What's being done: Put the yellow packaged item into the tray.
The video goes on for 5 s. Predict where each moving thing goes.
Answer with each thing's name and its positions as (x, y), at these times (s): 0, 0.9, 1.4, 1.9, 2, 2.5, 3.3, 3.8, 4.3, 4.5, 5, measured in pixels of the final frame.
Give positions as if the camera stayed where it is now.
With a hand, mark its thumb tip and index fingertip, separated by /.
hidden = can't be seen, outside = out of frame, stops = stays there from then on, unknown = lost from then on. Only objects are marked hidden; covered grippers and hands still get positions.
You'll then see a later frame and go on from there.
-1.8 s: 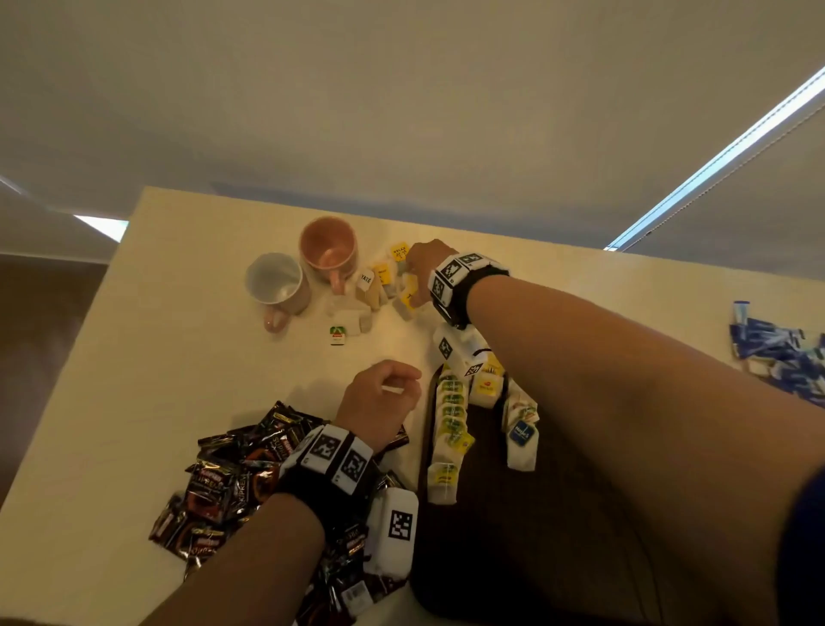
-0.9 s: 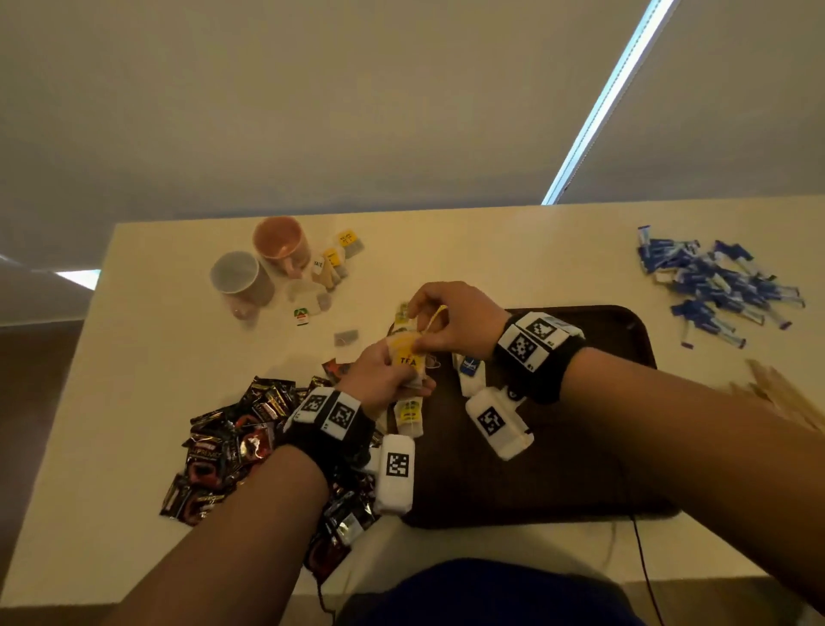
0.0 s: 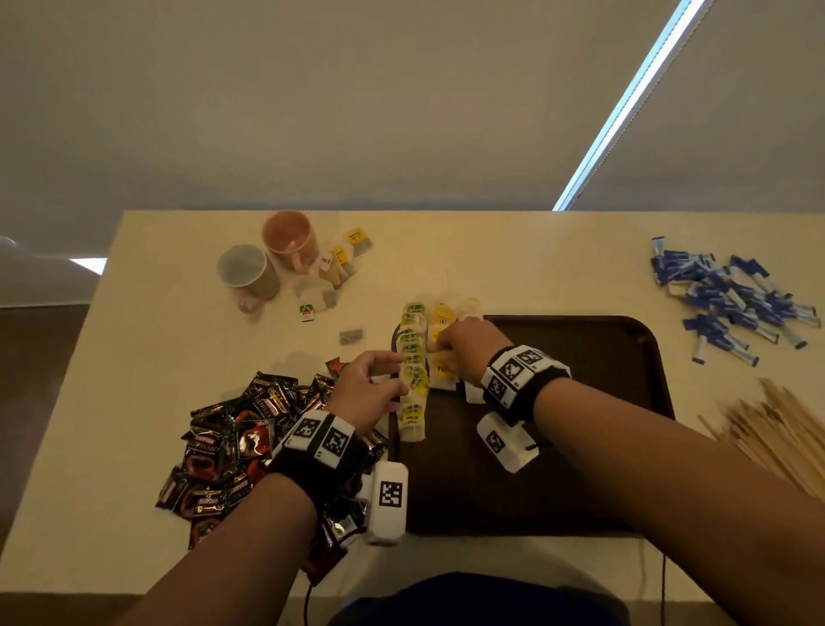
tea bag with yellow tag: (343, 258) (343, 258) (343, 258) (343, 258) (343, 258) (343, 258) (334, 268) (353, 261) (403, 314) (421, 355) (423, 361)
tea bag with yellow tag: (358, 240) (358, 240) (358, 240) (358, 240) (358, 240) (354, 238) (364, 245) (370, 249) (389, 307) (395, 351) (399, 349)
left hand: (402, 384)/(402, 360) (403, 379)/(407, 358) (400, 381)/(404, 359) (373, 355)/(379, 340) (367, 346)/(373, 332) (352, 325)/(350, 314) (346, 330)/(346, 318) (337, 332)/(336, 322) (393, 316)/(399, 305) (413, 354)/(425, 343) (425, 350)/(434, 350)
right hand: (443, 356)/(437, 349) (437, 383)/(437, 358) (432, 372)/(442, 352) (406, 322)/(421, 318) (385, 284)/(402, 279) (334, 264)/(357, 225) (339, 284)/(334, 266) (356, 269)/(358, 258) (385, 340)/(394, 335) (409, 373)/(422, 366) (430, 365)/(433, 343)

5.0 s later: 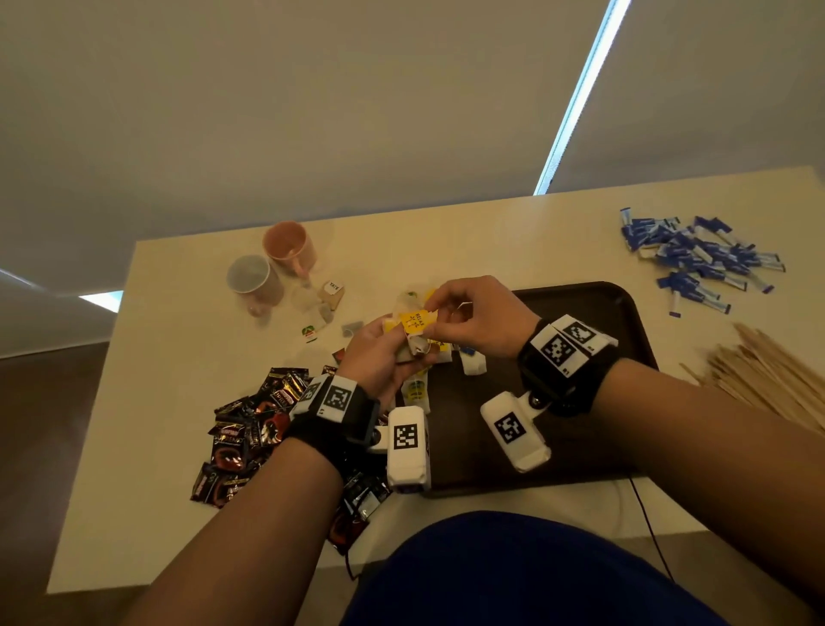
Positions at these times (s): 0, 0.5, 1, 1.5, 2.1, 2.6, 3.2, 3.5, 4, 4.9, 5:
tea bag with yellow tag: (416, 329) (425, 331) (417, 343) (416, 330) (411, 324) (444, 357) (442, 361) stops
tea bag with yellow tag: (396, 327) (398, 322) (405, 313) hidden hidden (378, 299) (375, 306) (376, 308) (374, 306) (391, 314) (395, 311)
left hand: (417, 321)/(425, 320) (406, 316)/(414, 314) (391, 293)/(419, 308) (395, 306)/(422, 305) (394, 308)/(403, 310) (379, 303)/(389, 304) (376, 308)/(386, 310) (377, 311)/(387, 312) (375, 310)/(385, 311) (387, 315)/(394, 315) (391, 313)/(396, 314)
right hand: (421, 330)/(423, 312) (428, 323)/(430, 311) (419, 343)/(411, 340) (417, 314)/(416, 300) (419, 323)/(417, 320) (449, 350)/(440, 339) (444, 355)/(445, 335) (443, 375)/(444, 346) (434, 363)/(439, 343) (446, 368)/(449, 348) (443, 353)/(448, 335)

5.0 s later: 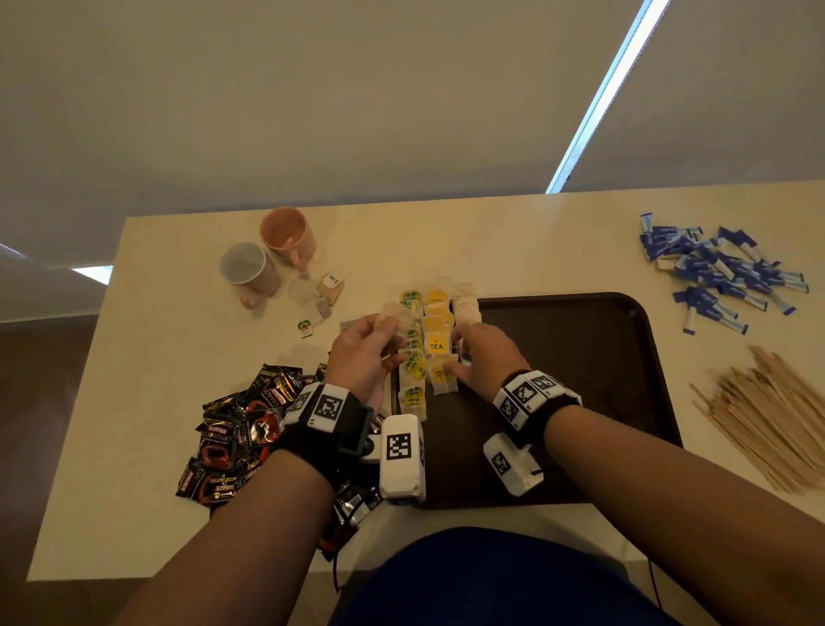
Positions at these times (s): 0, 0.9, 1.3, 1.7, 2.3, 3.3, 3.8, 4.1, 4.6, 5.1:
tea bag with yellow tag: (396, 319) (506, 315) (513, 321) (509, 285) (508, 268) (496, 319) (488, 309) (485, 313) (481, 320) (481, 322)
left hand: (391, 320)/(397, 321) (470, 346)/(491, 345) (502, 303)/(509, 300) (495, 271)/(503, 270) (491, 250)/(498, 252) (479, 300)/(486, 299) (475, 286)/(486, 279) (475, 287)/(484, 288) (471, 292)/(481, 297) (476, 299)/(485, 298)
right hand: (443, 361)/(450, 341) (521, 298)/(519, 299) (511, 302)/(506, 305) (481, 348)/(470, 344) (491, 355)/(482, 342) (499, 269)/(488, 268) (500, 280)/(494, 280) (496, 284)/(493, 261) (492, 309)/(495, 300) (492, 302)/(497, 304)

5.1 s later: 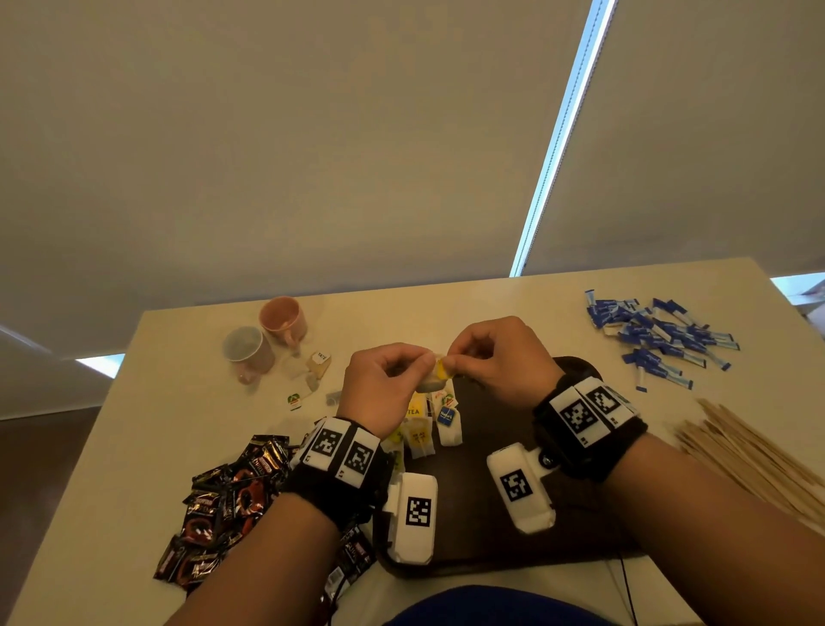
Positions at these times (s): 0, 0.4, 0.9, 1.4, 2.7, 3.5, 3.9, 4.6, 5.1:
tea bag with yellow tag: (434, 374) (433, 374) (426, 384) (425, 450) stops
tan tea bag: (317, 368) (317, 368) (317, 368) (317, 368) hidden hidden (346, 357) (410, 396) (464, 435)
white tea bag with white tag: (318, 358) (318, 358) (318, 358) (318, 358) (318, 358) (320, 357) (350, 346) (395, 417) (389, 401)
left hand: (430, 356)/(435, 354) (430, 355)/(435, 351) (428, 375)/(430, 370) (382, 406)/(388, 402) (330, 355)/(293, 369) (322, 361)/(319, 362) (362, 356)/(357, 348) (399, 420)/(404, 399) (390, 403)/(390, 396)
right hand: (442, 358)/(447, 360) (446, 361)/(446, 362) (429, 377)/(427, 361) (426, 442)/(426, 438) (410, 441)/(419, 448) (420, 437)/(431, 444) (383, 364)/(389, 368) (420, 369)/(424, 370) (460, 415)/(461, 413)

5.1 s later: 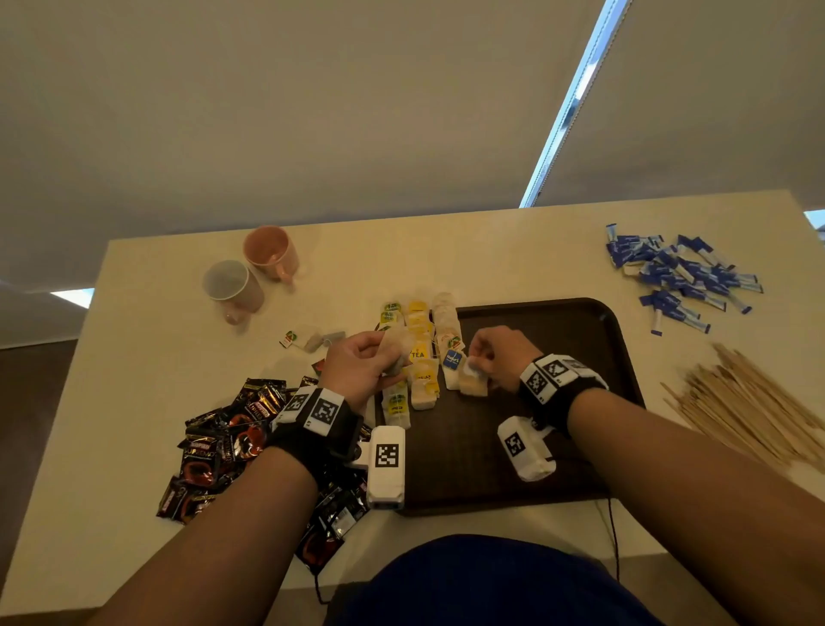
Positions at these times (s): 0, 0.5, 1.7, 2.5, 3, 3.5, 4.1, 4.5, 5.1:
tan tea bag: (473, 379) (453, 382) (446, 390) hidden hidden hidden hidden hidden hidden
white tea bag with white tag: (394, 346) (382, 355) (408, 345) (451, 383) stops
small gray tea bag with yellow tag: (334, 338) (334, 338) (334, 338) (334, 338) (334, 338) hidden hidden hidden (393, 338)
left hand: (397, 349)/(395, 340) (382, 355)/(382, 350) (401, 362)/(418, 346) (344, 350)/(356, 341) (303, 335)/(299, 336) (348, 357)/(344, 344) (348, 354)/(341, 333) (334, 324)/(335, 315) (396, 322)/(399, 312)
right hand: (469, 360)/(471, 357) (452, 366)/(467, 351) (400, 354)/(402, 357) (458, 397)/(461, 390) (453, 396)/(466, 380) (460, 376)/(475, 376) (462, 369)/(473, 372) (468, 364)/(478, 367) (396, 341)/(404, 345)

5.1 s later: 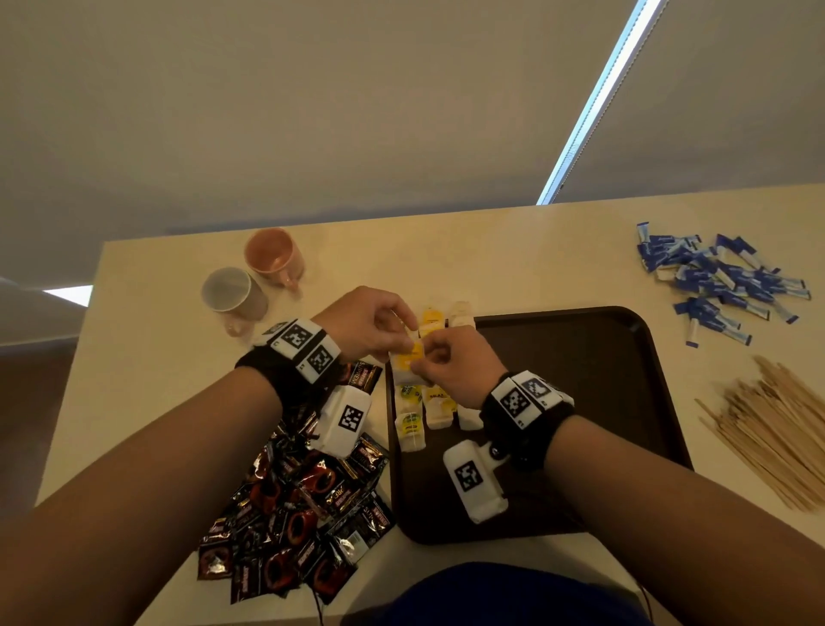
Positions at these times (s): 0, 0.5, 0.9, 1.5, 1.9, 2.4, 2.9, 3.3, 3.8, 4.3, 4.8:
small gray tea bag with yellow tag: (407, 359) (452, 414) (443, 417) stops
tea bag with green tag: (315, 353) (315, 353) (319, 353) (336, 317) (415, 327) (408, 379) (412, 371) (419, 375) (418, 383) (418, 390) (413, 383)
left hand: (411, 342)/(414, 330) (297, 356)/(292, 343) (315, 355)/(315, 345) (331, 324)/(325, 319) (420, 344)/(417, 333) (409, 369)/(418, 359) (406, 354)/(417, 351) (416, 355)/(423, 351) (419, 357)/(425, 362) (422, 358)/(426, 364) (417, 344)/(427, 354)
right hand: (411, 362)/(419, 367) (460, 420)/(465, 424) (449, 418)/(456, 417) (437, 370)/(449, 379) (419, 360)/(419, 371) (439, 356)/(439, 361) (447, 344)/(446, 345) (446, 329)/(443, 319) (435, 333)/(432, 325) (429, 349)/(432, 344) (426, 358)/(424, 359)

